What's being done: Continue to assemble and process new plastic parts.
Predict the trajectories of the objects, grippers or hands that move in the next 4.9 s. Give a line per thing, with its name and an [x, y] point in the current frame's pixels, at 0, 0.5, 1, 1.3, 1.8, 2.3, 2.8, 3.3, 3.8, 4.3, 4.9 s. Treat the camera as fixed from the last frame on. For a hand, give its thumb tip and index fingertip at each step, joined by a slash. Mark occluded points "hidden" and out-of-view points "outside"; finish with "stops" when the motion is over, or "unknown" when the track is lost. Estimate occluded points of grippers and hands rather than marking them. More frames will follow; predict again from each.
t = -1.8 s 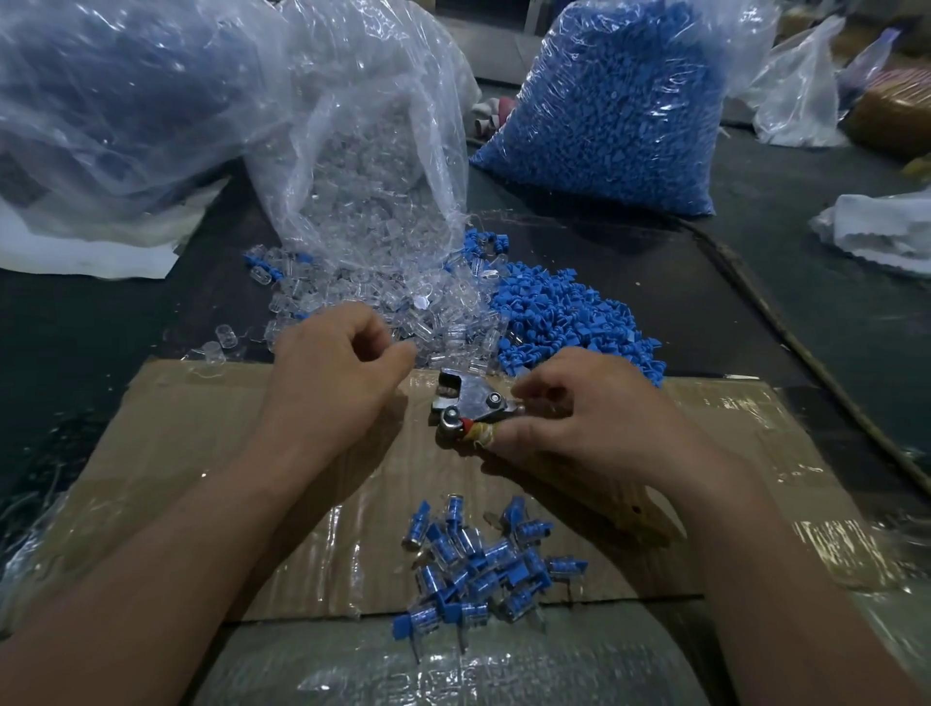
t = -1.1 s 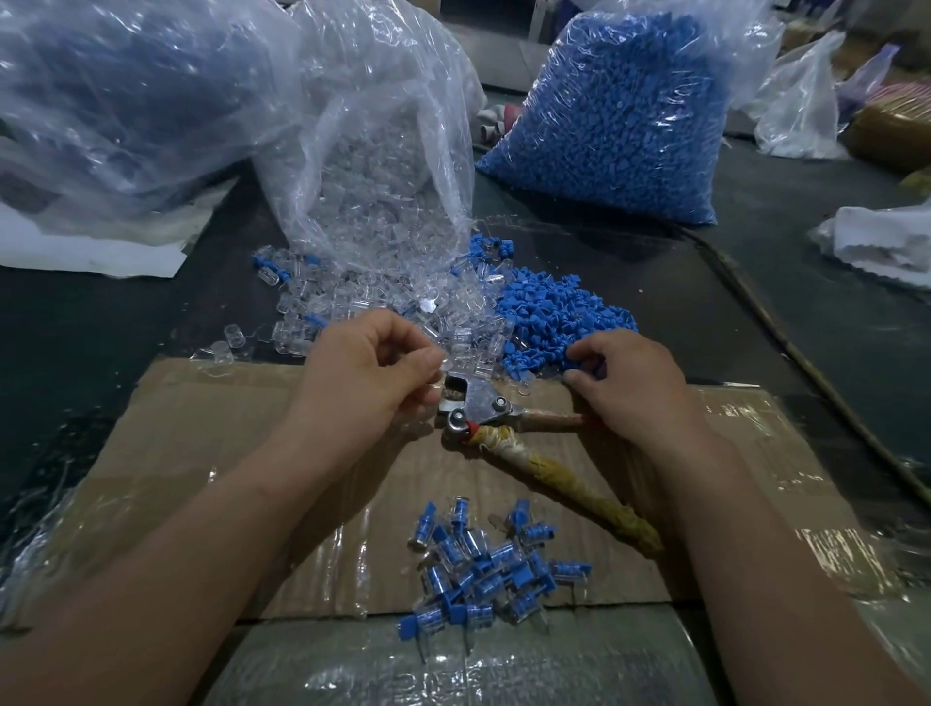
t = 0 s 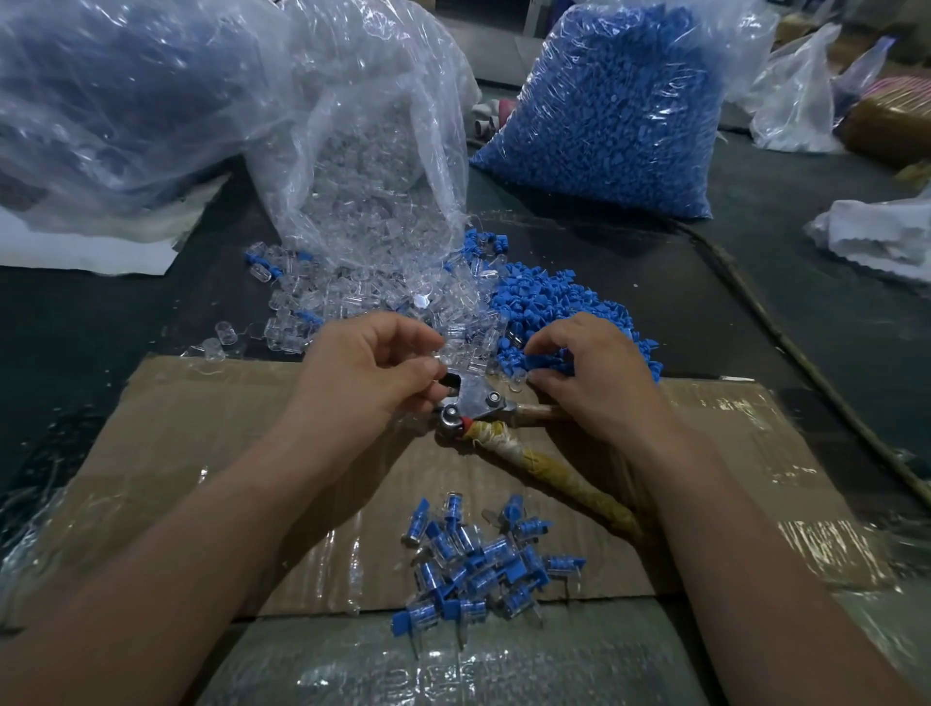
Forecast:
metal pliers with wrapped handle: [500, 429] [500, 429] [500, 429] [500, 429] [500, 429] [500, 429] [500, 429] [500, 429] [500, 429] [501, 431] [526, 377]
clear plastic housing: [442, 357] [451, 357] [460, 363] [461, 366] [465, 365] [459, 370] [461, 374] [463, 382] [442, 358] [436, 350] [424, 340]
blue plastic insert: hidden [500, 351] [472, 361] [470, 363] [472, 362] [468, 370] [471, 374] [471, 384] [449, 354] [443, 345] [428, 334]
left hand: [435, 365]/[447, 344] [451, 366]/[454, 350] [465, 374]/[471, 350] [472, 379]/[479, 362] [470, 374]/[472, 361] [459, 376]/[459, 369] [445, 382]/[462, 378] [468, 400]/[469, 390] [444, 369]/[440, 358] [439, 358]/[433, 345] [422, 351]/[421, 337]
right hand: [521, 366]/[516, 346] [498, 354]/[509, 359] [467, 359]/[481, 372] [462, 358]/[475, 372] [468, 365]/[472, 385] [458, 383]/[453, 338] [468, 382]/[463, 341] [470, 388]/[461, 355] [501, 387]/[495, 346] [516, 491]/[510, 391] [533, 398]/[538, 381]

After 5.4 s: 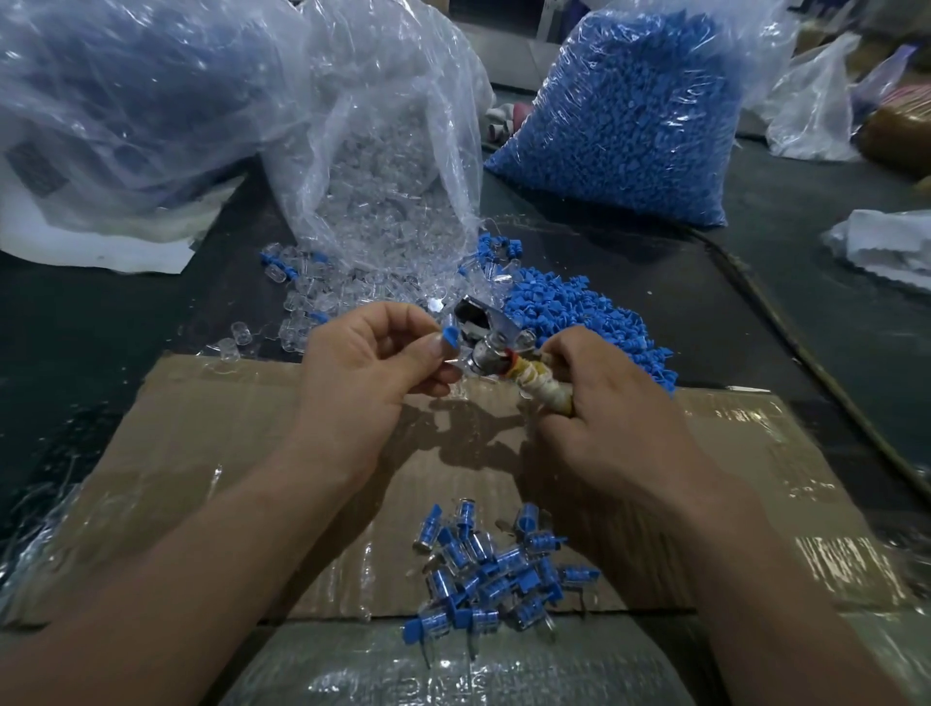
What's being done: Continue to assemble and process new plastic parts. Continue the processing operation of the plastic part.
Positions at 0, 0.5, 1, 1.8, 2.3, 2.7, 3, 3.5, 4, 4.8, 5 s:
metal pliers with wrapped handle: [534, 373] [530, 378] [527, 382] [536, 412] [516, 429] [519, 441] stops
clear plastic housing: [447, 342] [459, 341] [459, 343] [464, 363] [524, 508] stops
blue plastic insert: [449, 336] [450, 336] [447, 340] [470, 361] [537, 509] stops
clear plastic housing: hidden hidden hidden hidden hidden hidden hidden hidden [398, 326] [463, 353] [466, 358]
left hand: [444, 347]/[446, 339] [447, 351]/[453, 344] [445, 352]/[451, 346] [458, 373]/[468, 370] [519, 509]/[526, 509] [396, 343]/[396, 299] [408, 345]/[405, 326] [387, 334]/[395, 319] [396, 328]/[414, 304] [465, 374]/[476, 335] [473, 374]/[488, 338]
right hand: [523, 400]/[534, 370] [519, 412]/[526, 381] [508, 411]/[532, 407] [510, 448]/[545, 403] [510, 462]/[512, 400] [529, 429]/[519, 405] [528, 426]/[520, 406] [530, 425]/[521, 407] [528, 419]/[523, 409] [537, 364]/[537, 356] [551, 342]/[558, 346]

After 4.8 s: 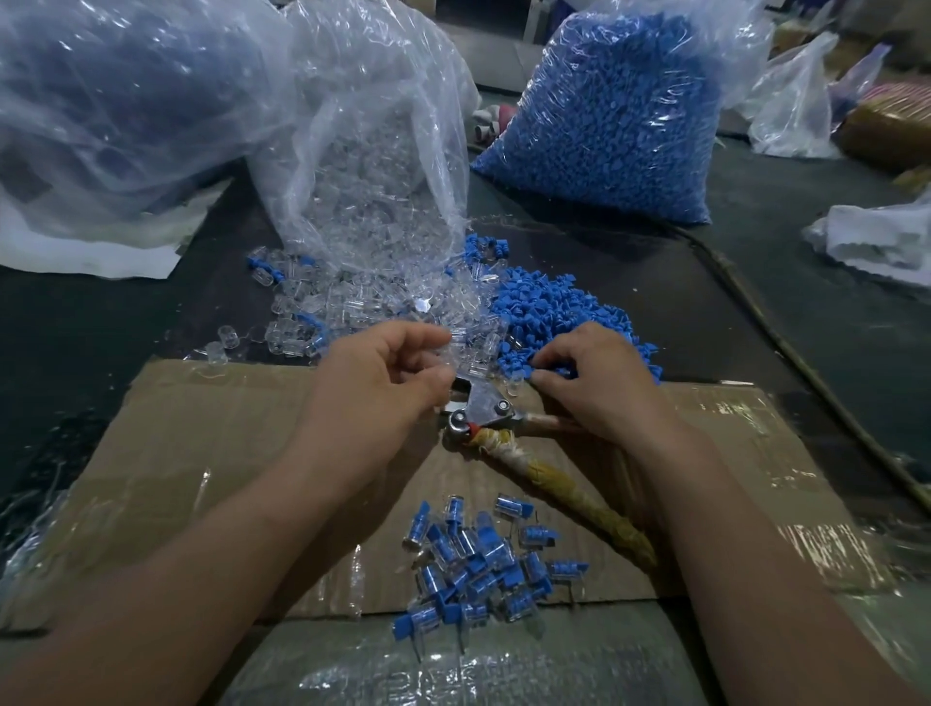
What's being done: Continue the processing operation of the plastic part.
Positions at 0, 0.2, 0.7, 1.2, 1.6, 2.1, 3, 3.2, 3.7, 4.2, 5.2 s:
metal pliers with wrapped handle: [506, 438] [506, 438] [506, 438] [506, 438] [506, 438] [506, 438] [506, 438] [506, 438] [506, 438] [507, 439] [520, 374]
clear plastic housing: [449, 352] [452, 357] [450, 358] [457, 363] [463, 367] [462, 375] [468, 390] [469, 390] [449, 373] [446, 369] [447, 344]
blue plastic insert: hidden [550, 346] [496, 351] [469, 365] [475, 367] [470, 375] [476, 390] [477, 390] [457, 368] [453, 364] [440, 338]
left hand: [451, 373]/[462, 334] [459, 373]/[473, 337] [459, 370]/[453, 347] [472, 375]/[475, 354] [472, 380]/[478, 361] [467, 382]/[463, 368] [472, 405]/[466, 388] [469, 410]/[464, 391] [455, 386]/[455, 379] [450, 380]/[446, 369] [438, 352]/[436, 343]
right hand: [524, 362]/[525, 355] [537, 340]/[544, 343] [486, 364]/[486, 348] [462, 370]/[478, 380] [456, 381]/[482, 369] [460, 397]/[453, 355] [465, 403]/[458, 358] [465, 400]/[458, 356] [499, 402]/[512, 380] [515, 502]/[507, 410] [509, 401]/[515, 369]

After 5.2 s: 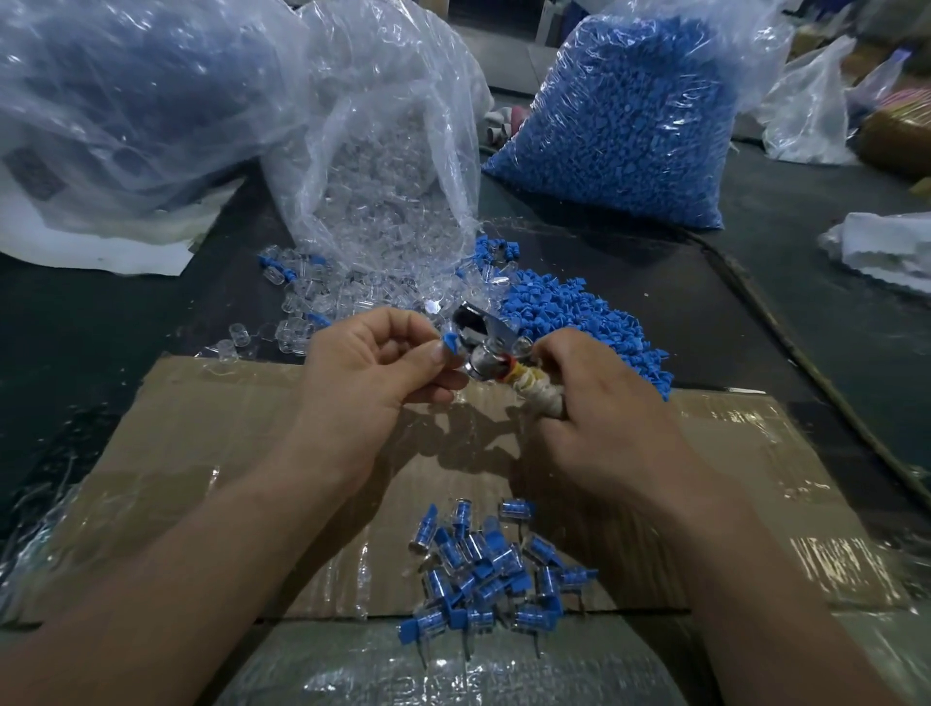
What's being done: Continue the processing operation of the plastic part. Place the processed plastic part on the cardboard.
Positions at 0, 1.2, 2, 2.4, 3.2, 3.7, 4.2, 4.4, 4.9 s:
metal pliers with wrapped handle: [529, 378] [527, 385] [514, 433] [513, 439] stops
clear plastic housing: [455, 346] [459, 352] [507, 535] [479, 502] stops
blue plastic insert: [449, 341] [448, 347] [511, 545] [477, 486] stops
clear plastic housing: hidden hidden hidden hidden [367, 348] [397, 343] [435, 355] [445, 363] [469, 381]
blue plastic insert: hidden hidden hidden hidden hidden hidden [574, 359] [559, 339] [481, 383]
left hand: [448, 355]/[446, 345] [439, 353]/[444, 351] [525, 530]/[527, 510] [400, 346]/[408, 333] [374, 349]/[370, 328] [405, 346]/[399, 326] [435, 366]/[445, 345] [453, 381]/[457, 359] [475, 395]/[478, 376]
right hand: [518, 405]/[524, 373] [510, 407]/[515, 388] [488, 478]/[496, 394] [505, 408]/[506, 386] [587, 342]/[577, 338] [556, 378]/[543, 350] [585, 360]/[558, 338] [551, 353]/[546, 323] [491, 379]/[480, 348]

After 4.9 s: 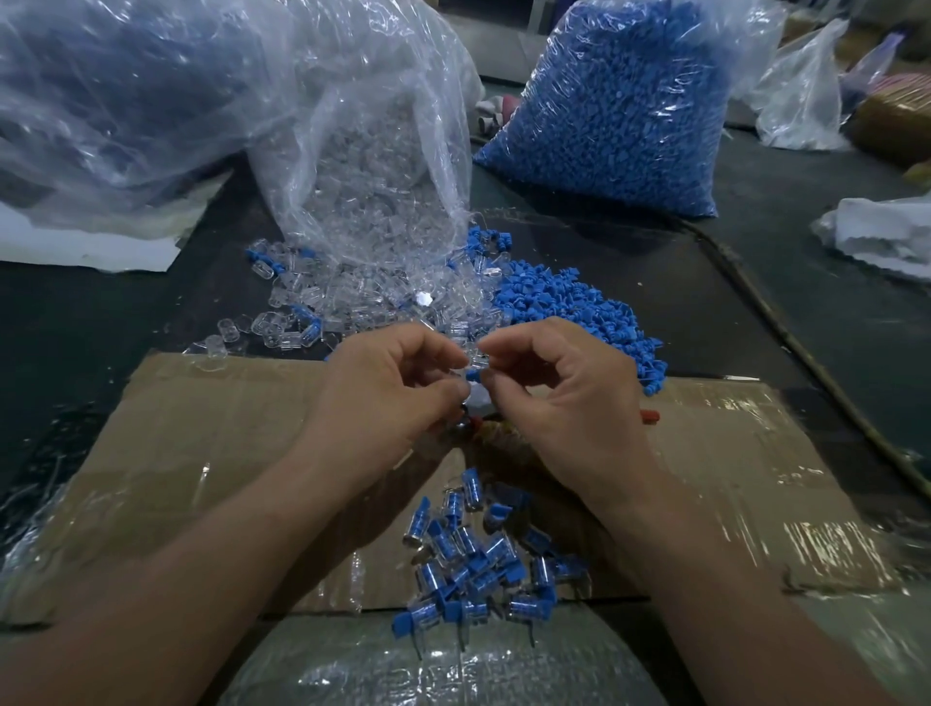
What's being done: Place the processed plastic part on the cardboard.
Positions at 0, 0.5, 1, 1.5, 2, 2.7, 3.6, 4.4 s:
metal pliers with wrapped handle: [503, 431] [503, 431] [503, 431] [503, 431] [503, 431] [503, 431] [511, 419] [543, 356]
clear plastic housing: [461, 373] [468, 366] [464, 375] [464, 378] [470, 381] [468, 380] [438, 353] [437, 345]
blue plastic insert: [473, 374] [474, 371] [474, 375] [477, 378] [479, 381] [477, 380] [446, 347] [443, 338]
left hand: [468, 386]/[470, 367] [474, 382]/[472, 368] [469, 388]/[464, 376] [449, 382]/[466, 376] [470, 399]/[473, 381] [469, 393]/[468, 379] [439, 363]/[439, 351] [436, 354]/[437, 343]
right hand: [483, 369]/[472, 338] [456, 381]/[469, 344] [462, 395]/[455, 358] [464, 391]/[464, 344] [469, 396]/[465, 347] [463, 398]/[463, 353] [513, 454]/[525, 421] [539, 392]/[548, 366]

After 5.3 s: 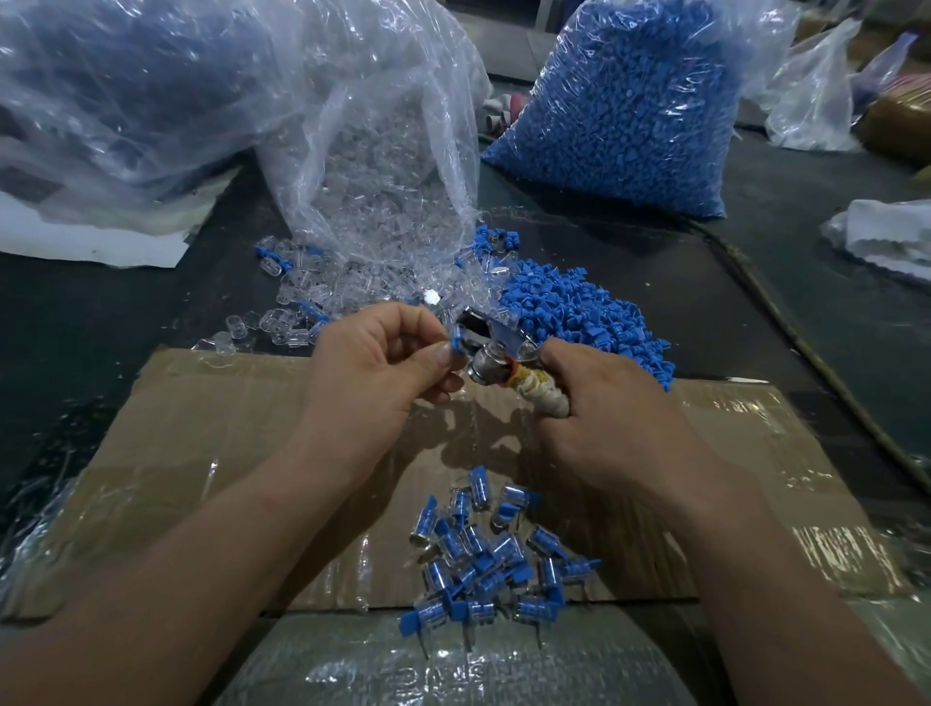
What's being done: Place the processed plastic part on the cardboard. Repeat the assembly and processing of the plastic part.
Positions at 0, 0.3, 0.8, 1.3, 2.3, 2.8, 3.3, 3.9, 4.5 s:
metal pliers with wrapped handle: [531, 378] [528, 380] [530, 398] [535, 420] [515, 430] stops
clear plastic housing: [465, 345] [461, 348] [431, 322] [516, 479] [547, 528] stops
blue plastic insert: [457, 342] [451, 345] [421, 314] [524, 485] [549, 540] stops
clear plastic housing: hidden hidden hidden hidden [392, 340] [445, 339] [475, 356] [480, 364] [478, 369]
blue plastic insert: hidden hidden hidden hidden hidden hidden hidden [571, 353] [489, 360]
left hand: [452, 354]/[458, 348] [449, 354]/[455, 349] [417, 326]/[418, 317] [517, 480]/[531, 457] [390, 331]/[394, 316] [441, 343]/[455, 336] [476, 384]/[488, 353] [474, 379]/[481, 367] [474, 374]/[473, 368]
right hand: [522, 407]/[542, 403] [516, 408]/[536, 405] [517, 419]/[527, 396] [496, 466]/[524, 406] [565, 336]/[580, 354] [557, 358]/[552, 339] [541, 364]/[534, 341] [555, 355]/[557, 338] [482, 373]/[496, 369]

